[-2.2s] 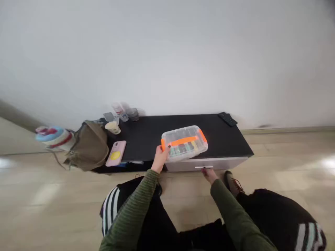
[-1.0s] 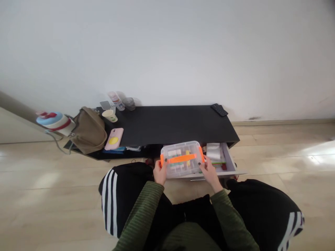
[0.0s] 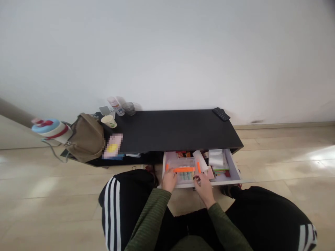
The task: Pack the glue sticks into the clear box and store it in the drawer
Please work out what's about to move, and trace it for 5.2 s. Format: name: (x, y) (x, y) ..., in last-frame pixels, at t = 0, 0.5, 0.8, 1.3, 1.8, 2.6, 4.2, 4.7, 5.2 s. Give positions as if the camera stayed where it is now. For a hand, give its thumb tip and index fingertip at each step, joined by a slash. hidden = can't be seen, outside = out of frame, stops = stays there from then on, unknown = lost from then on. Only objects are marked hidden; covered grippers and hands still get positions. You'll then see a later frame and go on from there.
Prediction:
clear plastic box with orange latches: (183, 171) (180, 159) (180, 159) hidden hidden hidden (181, 165) (192, 166) (205, 147)
clear lid with orange handle: (183, 169) (179, 156) (179, 156) hidden hidden hidden (181, 163) (191, 164) (205, 143)
white drawer: (200, 184) (200, 175) (198, 164) (196, 154) (193, 154) (197, 155) (200, 178) (202, 181) (200, 171)
left hand: (175, 174)/(177, 171) (185, 180)/(185, 187) (184, 172)/(188, 168) (181, 169)/(180, 160) (173, 155)/(173, 139) (154, 148)/(152, 147) (181, 178)/(179, 185) (186, 193)/(183, 195) (183, 174)/(179, 178)
right hand: (195, 179)/(193, 177) (191, 177)/(191, 183) (190, 163)/(190, 168) (188, 162)/(186, 156) (203, 151)/(203, 132) (195, 157)/(195, 157) (193, 163)/(196, 161) (198, 162)/(202, 161) (223, 141)/(224, 138)

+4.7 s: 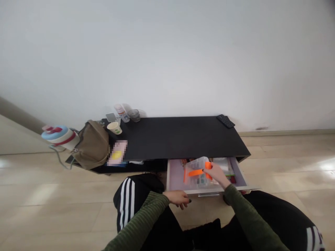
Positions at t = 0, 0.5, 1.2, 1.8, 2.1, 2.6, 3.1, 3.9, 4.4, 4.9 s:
clear plastic box with orange latches: (198, 174) (213, 156) (192, 137) (192, 138) (191, 137) (190, 138) (183, 136) (177, 131) (178, 129) (176, 128)
clear lid with orange handle: (197, 172) (212, 152) (192, 133) (191, 134) (191, 133) (194, 131) (215, 125) (213, 127) stops
white drawer: (208, 191) (205, 180) (201, 161) stops
yellow glue stick: hidden (216, 162) (195, 138) (184, 129) stops
left hand: (192, 204)/(188, 206) (188, 183)/(184, 188) unknown
right hand: (203, 170)/(208, 169) (231, 149)/(232, 146) (208, 132)/(209, 138) (212, 133)/(209, 138) (206, 130)/(204, 130) (213, 126)/(215, 119) (224, 129)/(226, 125) (205, 130)/(202, 127) (167, 140)/(167, 139) unknown

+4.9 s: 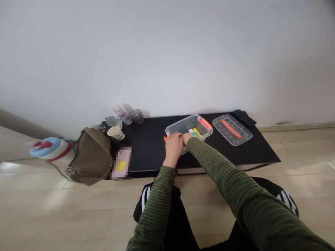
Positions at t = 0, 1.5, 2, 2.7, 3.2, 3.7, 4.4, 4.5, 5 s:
green glue stick: hidden (216, 139) (214, 139) hidden hidden (222, 144) stops
green glue stick: (193, 133) (193, 133) (193, 133) (188, 132) (185, 132) (210, 151) (229, 144) (230, 141) (220, 136)
yellow glue stick: (197, 132) (197, 132) (197, 132) (190, 130) (186, 129) (209, 143) (230, 139) (231, 137) (221, 132)
left hand: (179, 138)/(184, 135) (214, 150)/(208, 147) (215, 150)/(211, 142) (205, 154)/(203, 147) (201, 153)/(200, 145) (203, 140)/(208, 144) (207, 145)/(203, 147) (210, 149)/(206, 149) (207, 149)/(203, 144)

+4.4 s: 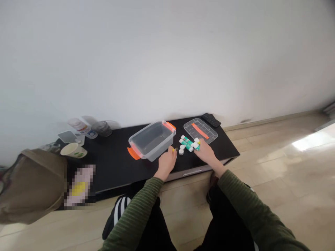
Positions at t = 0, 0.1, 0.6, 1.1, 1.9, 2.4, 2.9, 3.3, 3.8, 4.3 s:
green glue stick: (196, 146) (197, 143) (190, 139) (187, 141) (185, 142) (183, 140) (185, 142) stops
yellow glue stick: (198, 142) (199, 139) (192, 136) hidden hidden hidden (190, 139) stops
left hand: (175, 150)/(173, 152) (179, 154)/(176, 154) (178, 154)/(174, 149) (184, 158)/(179, 145) (178, 155)/(177, 144) (177, 158)/(176, 146) (176, 157)/(175, 146) (173, 167)/(173, 158) (145, 186)/(159, 216) (153, 141)/(160, 162)
right hand: (195, 150)/(197, 143) (195, 148)/(198, 141) (191, 143)/(193, 135) (186, 144)/(188, 136) (184, 147)/(188, 138) (180, 148)/(184, 139) (173, 171)/(162, 173) (186, 166)/(178, 165) (212, 235)/(204, 219) (193, 137)/(192, 157)

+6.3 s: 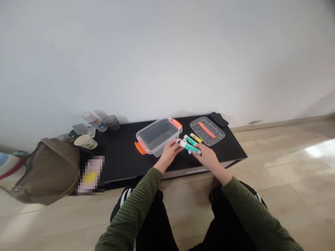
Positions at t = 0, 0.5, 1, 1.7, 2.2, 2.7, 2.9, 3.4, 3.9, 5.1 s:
green glue stick: (191, 148) (191, 150) (189, 154) (186, 147) (186, 147) (182, 146) (183, 146) (186, 149) (186, 149) (188, 157)
white glue cap: (179, 142) (181, 143) (183, 145) (179, 148) (178, 148) (177, 149) (176, 149) (177, 145) (177, 144) (182, 151)
left hand: (181, 142)/(181, 141) (183, 144)/(182, 142) (185, 147)/(185, 143) (177, 151)/(179, 146) (179, 153)/(181, 149) (177, 154)/(179, 150) (178, 151)/(178, 147) (176, 144)/(177, 144) (178, 144)/(178, 143) (184, 151)/(184, 150)
right hand: (194, 153)/(194, 148) (193, 155)/(192, 149) (189, 159)/(189, 158) (197, 144)/(199, 142) (192, 143)/(192, 141) (182, 150)/(186, 148) (183, 148)/(186, 147) (188, 154)/(189, 150) (189, 154)/(189, 149) (189, 160)/(189, 160)

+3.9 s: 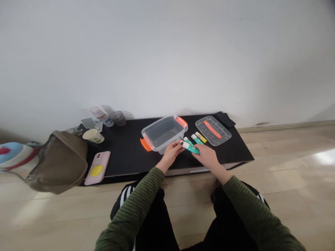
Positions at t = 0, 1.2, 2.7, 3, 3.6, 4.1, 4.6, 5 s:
green glue stick: (191, 148) (194, 157) (193, 142) stops
green glue stick: (188, 142) (188, 142) (188, 142) (185, 143) (191, 148) (193, 148) (194, 150) (191, 145)
white glue cap: (182, 143) (187, 150) hidden hidden hidden hidden hidden hidden
left hand: (183, 143)/(183, 142) (189, 150)/(189, 149) (180, 148)/(183, 145) (180, 148)/(182, 144) (181, 139)/(182, 142) (185, 142)/(186, 142) (186, 144)/(186, 142) (178, 144)/(180, 141)
right hand: (194, 153)/(193, 149) (194, 159)/(194, 160) (190, 146)/(191, 144) (188, 149)/(190, 147) (194, 153)/(195, 149) (197, 153)/(195, 147) (196, 154)/(194, 151) (195, 149)/(196, 148)

